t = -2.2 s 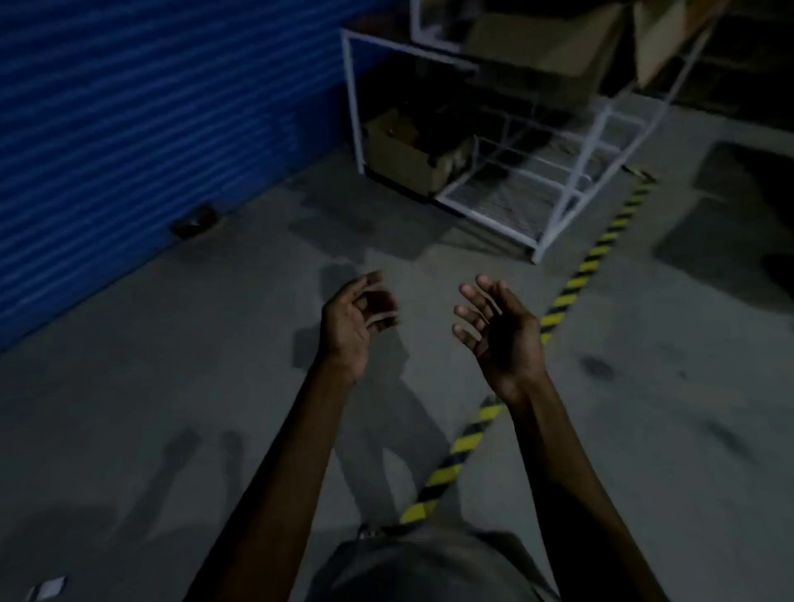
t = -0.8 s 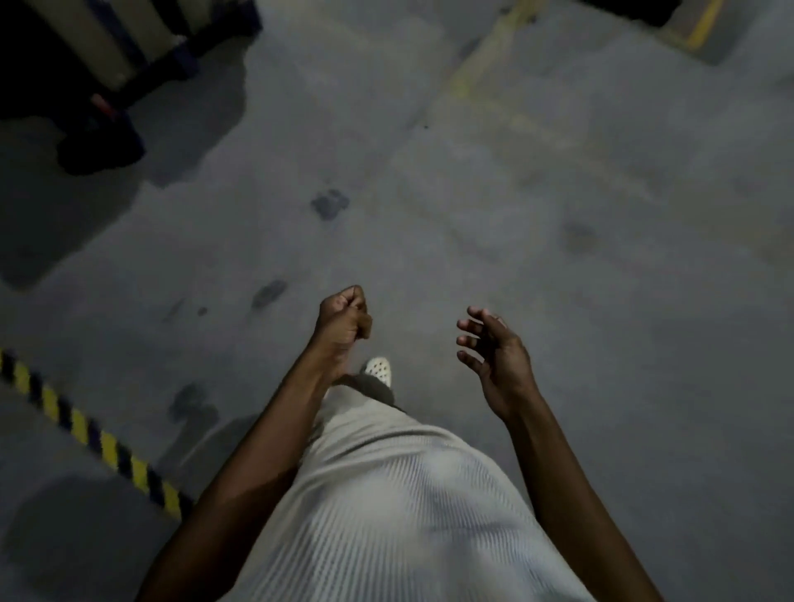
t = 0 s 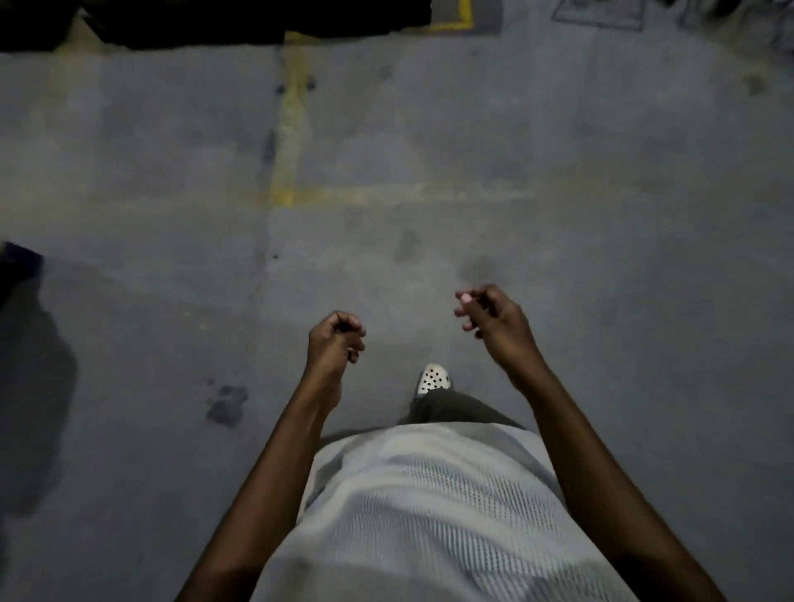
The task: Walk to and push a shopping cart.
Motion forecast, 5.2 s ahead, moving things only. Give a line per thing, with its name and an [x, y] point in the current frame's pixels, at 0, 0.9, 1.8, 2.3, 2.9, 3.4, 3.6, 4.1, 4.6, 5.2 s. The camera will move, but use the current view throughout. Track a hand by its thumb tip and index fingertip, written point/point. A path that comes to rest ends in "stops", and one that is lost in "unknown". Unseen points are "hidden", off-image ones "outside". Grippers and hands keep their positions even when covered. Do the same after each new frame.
left hand: [358, 350]/[357, 330] outside outside outside outside outside outside outside outside outside
right hand: [466, 296]/[458, 297] outside outside outside outside outside outside outside outside outside

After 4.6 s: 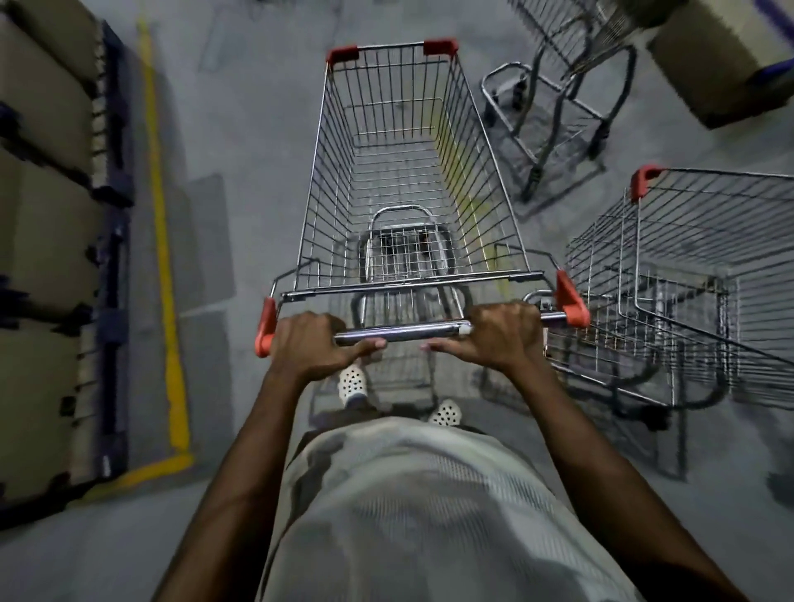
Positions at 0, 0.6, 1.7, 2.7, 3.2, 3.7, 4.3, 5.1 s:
wire shopping cart with two red front corners: [401, 192] [389, 174] [325, 41] outside outside outside outside outside
left hand: [383, 340]/[330, 349] [386, 319]/[338, 333] [317, 150]/[270, 174] outside outside outside outside outside
right hand: [429, 340]/[485, 334] [428, 309]/[488, 308] [346, 139]/[402, 148] outside outside outside outside outside

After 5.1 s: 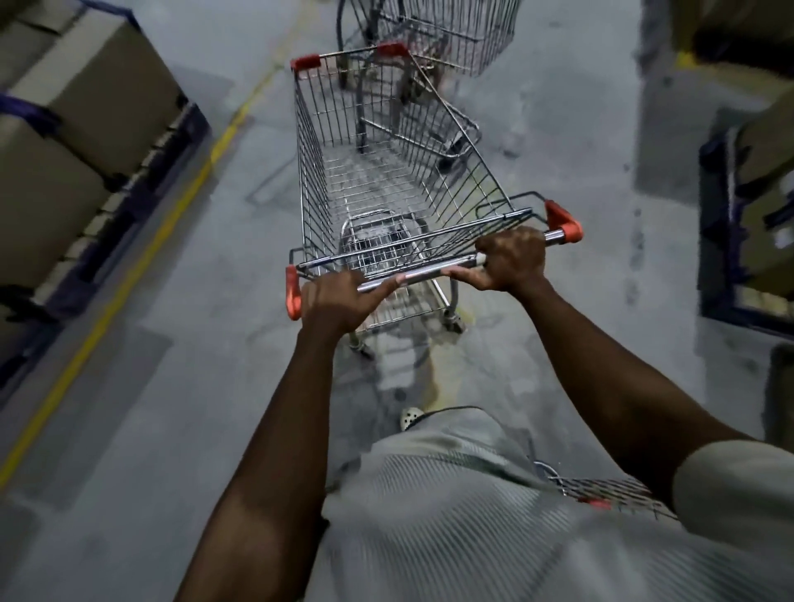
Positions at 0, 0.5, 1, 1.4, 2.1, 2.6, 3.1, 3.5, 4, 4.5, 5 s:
wire shopping cart with two red front corners: [378, 180] [311, 187] [207, 239] [114, 305] outside outside outside outside outside outside hidden
left hand: [400, 278]/[358, 296] [334, 269]/[299, 307] [256, 313]/[230, 361] [175, 391]/[166, 432] [31, 569]/outside outside outside outside outside outside unknown
right hand: [446, 259]/[492, 259] [378, 251]/[423, 242] [302, 283]/[348, 259] [222, 345]/[273, 308] [81, 495]/[134, 421] outside/[31, 525] outside outside outside outside unknown

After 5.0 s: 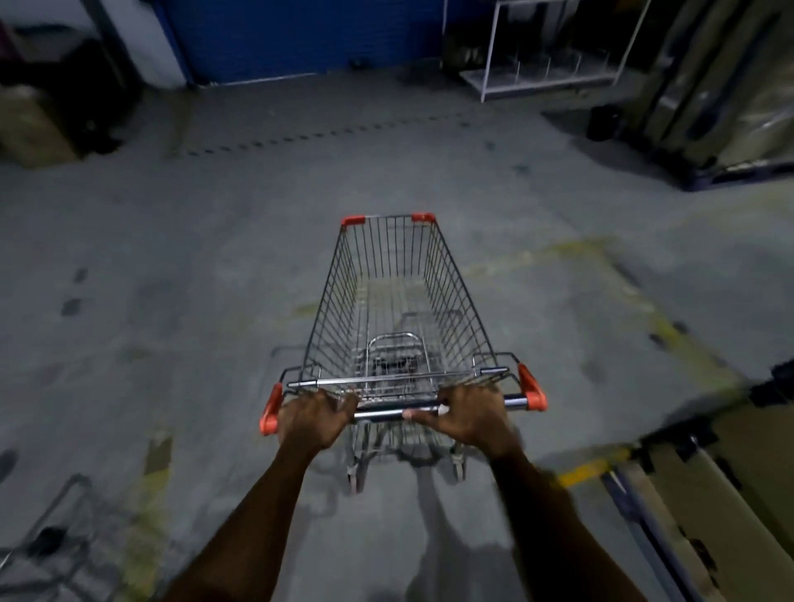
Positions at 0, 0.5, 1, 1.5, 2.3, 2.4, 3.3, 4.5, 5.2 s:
wire shopping cart with two red front corners: [395, 317] [392, 200] [382, 136] [371, 94] [380, 52] [381, 49] [376, 23] [326, 9] [283, 8]
left hand: [356, 396]/[331, 411] [379, 245]/[359, 267] [381, 167]/[364, 191] [368, 122]/[356, 140] [375, 71]/[364, 87] [376, 68]/[365, 83] [373, 37]/[363, 49] [330, 20]/[320, 34] [285, 23]/[277, 27]
right hand: [405, 417]/[450, 411] [402, 247]/[431, 259] [397, 167]/[416, 179] [380, 121]/[400, 136] [384, 68]/[398, 86] [385, 65]/[399, 83] [381, 39]/[389, 47] [337, 20]/[343, 30] [292, 14]/[298, 24]

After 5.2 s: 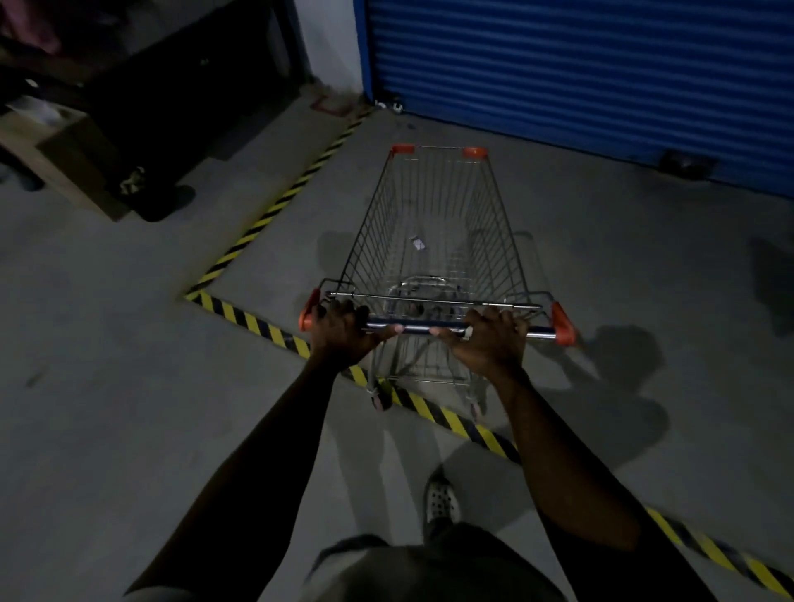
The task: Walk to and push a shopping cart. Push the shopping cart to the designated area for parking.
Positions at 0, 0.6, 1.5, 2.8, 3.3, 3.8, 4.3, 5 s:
wire shopping cart with two red front corners: [434, 248] [337, 143] [294, 88] [339, 181] [339, 181] [339, 181] hidden hidden
left hand: [394, 326]/[354, 330] [291, 193]/[290, 195] [235, 140]/[229, 113] [229, 272]/[212, 271] [217, 372]/[211, 381] [192, 535]/[198, 537] outside outside
right hand: [437, 325]/[464, 322] [318, 192]/[350, 197] [263, 159]/[268, 122] [265, 254]/[261, 244] [248, 344]/[235, 338] [171, 490]/[160, 497] outside outside

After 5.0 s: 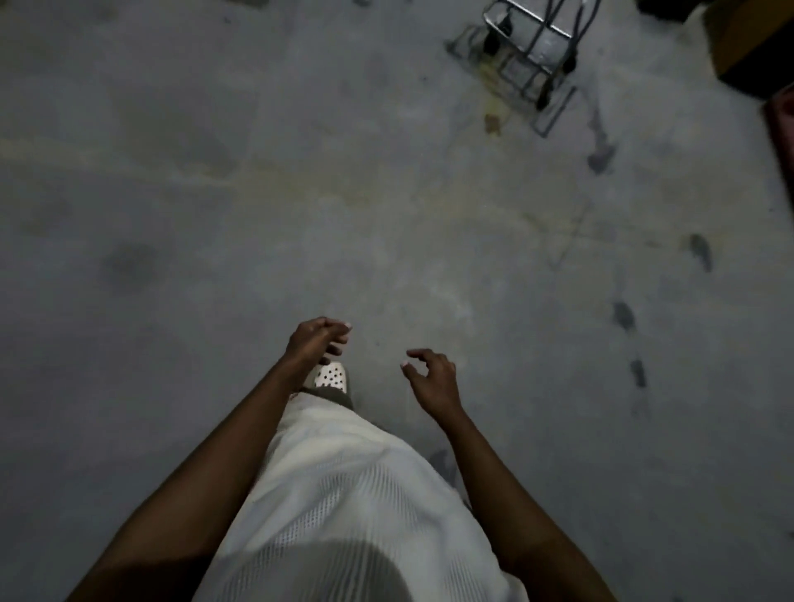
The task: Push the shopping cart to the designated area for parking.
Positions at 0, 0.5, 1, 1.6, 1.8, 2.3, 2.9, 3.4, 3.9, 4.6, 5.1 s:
wire shopping cart with one red front corner: [540, 31] [540, 31] [540, 31] [540, 31] [540, 31] [540, 31] outside outside outside outside outside
left hand: [347, 328]/[346, 332] [445, 148]/[443, 154] outside/[495, 1] outside outside outside outside outside outside outside outside
right hand: [405, 367]/[408, 357] [467, 164]/[466, 163] outside outside outside outside outside outside outside outside outside

